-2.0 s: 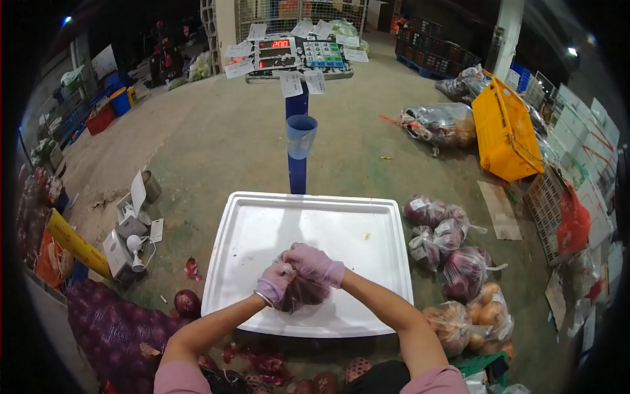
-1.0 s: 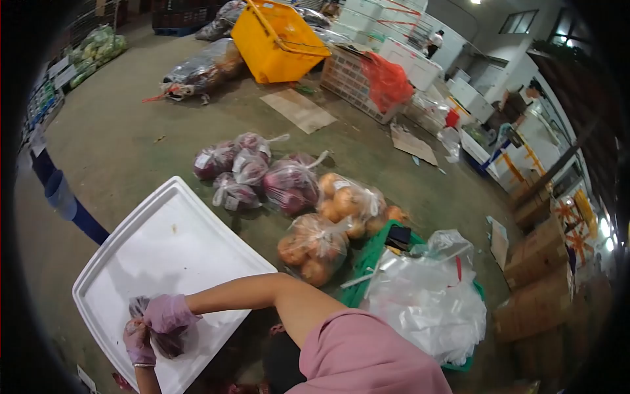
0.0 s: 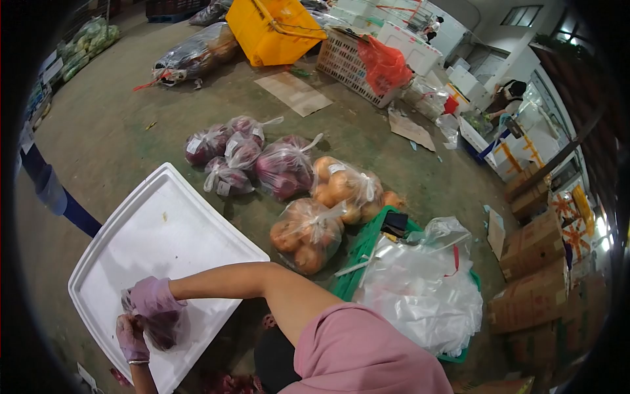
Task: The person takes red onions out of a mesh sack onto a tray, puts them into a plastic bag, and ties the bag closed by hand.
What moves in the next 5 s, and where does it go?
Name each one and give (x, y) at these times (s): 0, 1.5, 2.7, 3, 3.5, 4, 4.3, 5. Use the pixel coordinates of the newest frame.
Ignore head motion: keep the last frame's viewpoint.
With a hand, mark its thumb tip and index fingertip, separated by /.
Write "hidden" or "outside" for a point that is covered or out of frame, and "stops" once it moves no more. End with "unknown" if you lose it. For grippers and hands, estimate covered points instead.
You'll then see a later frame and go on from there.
clear plastic bag of red onions: (161, 323) (162, 327) (156, 326) (155, 325) (147, 315) stops
left hand: (120, 313)/(129, 321) (137, 306)/(132, 302) (132, 316)/(128, 311) (140, 329)/(137, 328) (74, 288)/(68, 276) (56, 278)/(59, 260) (59, 278)/(60, 259) unknown
right hand: (142, 317)/(143, 310) (139, 308)/(141, 304) (137, 310)/(135, 306) (146, 309)/(139, 305) (119, 345)/(114, 325) (101, 332)/(95, 323) (128, 371)/(123, 370) (145, 378)/(145, 371)

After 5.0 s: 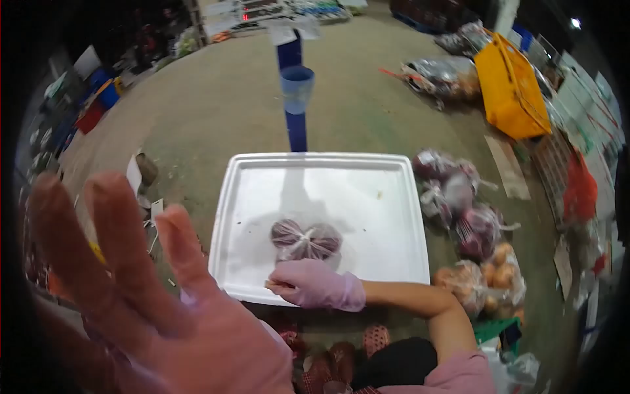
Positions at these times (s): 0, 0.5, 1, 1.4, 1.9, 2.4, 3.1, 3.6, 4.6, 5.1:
right hand: (270, 289)/(274, 284) (274, 286)/(275, 281) (281, 286)/(285, 282) (334, 292)/(336, 288) (465, 335)/(464, 340) (449, 338)/(450, 342) (449, 333)/(448, 341) (445, 335)/(448, 341) (413, 198)/(413, 206) outside

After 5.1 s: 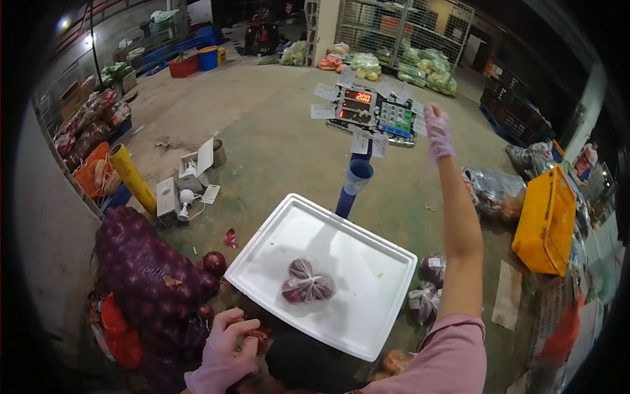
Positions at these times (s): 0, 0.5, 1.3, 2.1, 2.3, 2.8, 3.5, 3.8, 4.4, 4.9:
white paper label: (417, 107) (406, 93) (379, 165) (328, 289) (327, 289) (333, 286) (332, 287) (332, 286) hidden hidden
left hand: (252, 341)/(255, 327) (231, 318)/(234, 306) (249, 336)/(252, 322) (295, 365)/(300, 349) stops
right hand: (425, 104)/(424, 107) (411, 84)/(417, 88) (394, 163)/(392, 164) (335, 283)/(338, 288) (326, 286)/(336, 288) (324, 290)/(347, 276) (340, 288)/(334, 289) (341, 289)/(338, 291) (319, 281)/(324, 273) (306, 273)/(307, 275)

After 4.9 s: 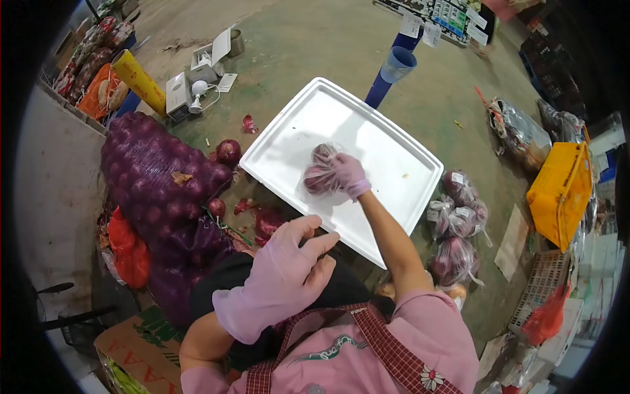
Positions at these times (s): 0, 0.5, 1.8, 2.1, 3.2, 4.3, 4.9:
clear plastic bag of red onions: (326, 170) (380, 184) (485, 232) (485, 232) hidden hidden hidden
nearly empty purple mesh sack: (185, 266) (185, 266) (185, 266) (185, 266) (178, 296) (172, 314) (182, 294)
left hand: (326, 259)/(334, 236) (324, 250)/(330, 230) (335, 252)/(339, 237) (354, 262)/(351, 234) (175, 310)/(169, 311) (196, 299)/(198, 297) (199, 278)/(203, 281)
right hand: (332, 158)/(333, 162) (395, 152)/(393, 160) (461, 206)/(425, 191) (433, 189)/(367, 158) (218, 238)/(218, 223) (231, 255)/(235, 248) (228, 258)/(235, 249)

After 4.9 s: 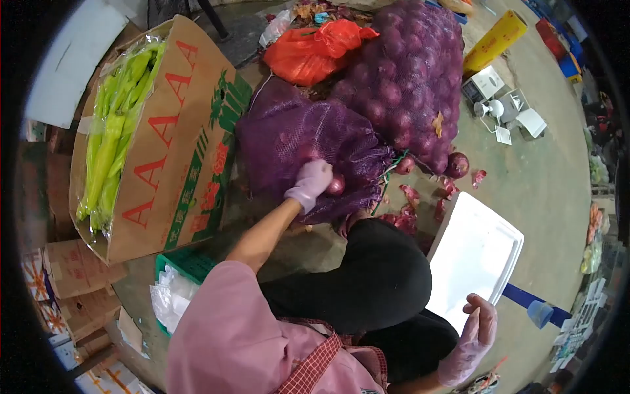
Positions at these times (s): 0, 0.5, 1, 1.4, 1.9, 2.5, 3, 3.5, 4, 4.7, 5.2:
large red onion: (309, 155) (313, 157) (313, 162) (294, 170) (351, 199) (460, 267) (459, 294) (450, 296) (448, 294) (441, 299) (441, 299)
small red onion: (336, 184) (336, 184) (336, 184) (336, 184) (336, 184) (336, 184) (336, 184) (336, 184) (336, 184) (342, 186) (464, 249)
left hand: (330, 166)/(324, 169) (319, 159)/(304, 148) (317, 169)/(302, 149) (300, 173)/(284, 162) (338, 183)/(354, 180) (305, 168)/(303, 169) (314, 172)/(318, 172) (327, 169)/(328, 173) (312, 190)/(315, 192) (348, 196)/(340, 169) (437, 228)/(442, 224)
right hand: (476, 307)/(473, 300) (469, 305)/(470, 297) (463, 314)/(466, 305) (463, 318)/(468, 308) (467, 278)/(462, 260) (474, 279)/(465, 260) (471, 299)/(465, 294) (462, 298)/(458, 295) (457, 295)/(454, 301) (453, 305)/(456, 313) (465, 248)/(469, 238)

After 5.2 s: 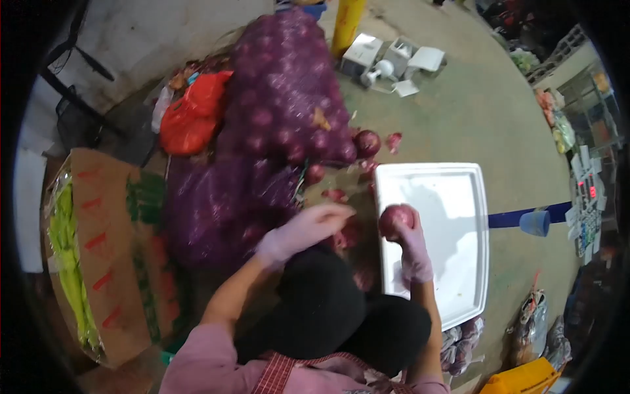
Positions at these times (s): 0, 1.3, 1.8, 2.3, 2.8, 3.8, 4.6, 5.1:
nearly empty purple mesh sack: (224, 207) (219, 218) (226, 212) (232, 206) (229, 207) (205, 265) (160, 272) (160, 272)
small red onion: (396, 222) (424, 243) (424, 243) (424, 243) (424, 243) hidden hidden hidden
red onion with loose skin: hidden hidden hidden hidden hidden (163, 280) (209, 253) (204, 251)
left hand: (342, 221)/(349, 214) (243, 231)/(240, 235) (241, 236)/(253, 232) (281, 182)/(282, 176) (280, 185)/(277, 172) (141, 262)/(160, 253) (185, 234)/(217, 224) (180, 233)/(203, 219)
right hand: (394, 221)/(398, 207) (348, 211)/(355, 206) (291, 215)/(297, 206) (298, 221)/(292, 216) (306, 220)/(300, 214) (256, 210)/(252, 188) (220, 289)/(196, 209) (203, 235)/(220, 208)

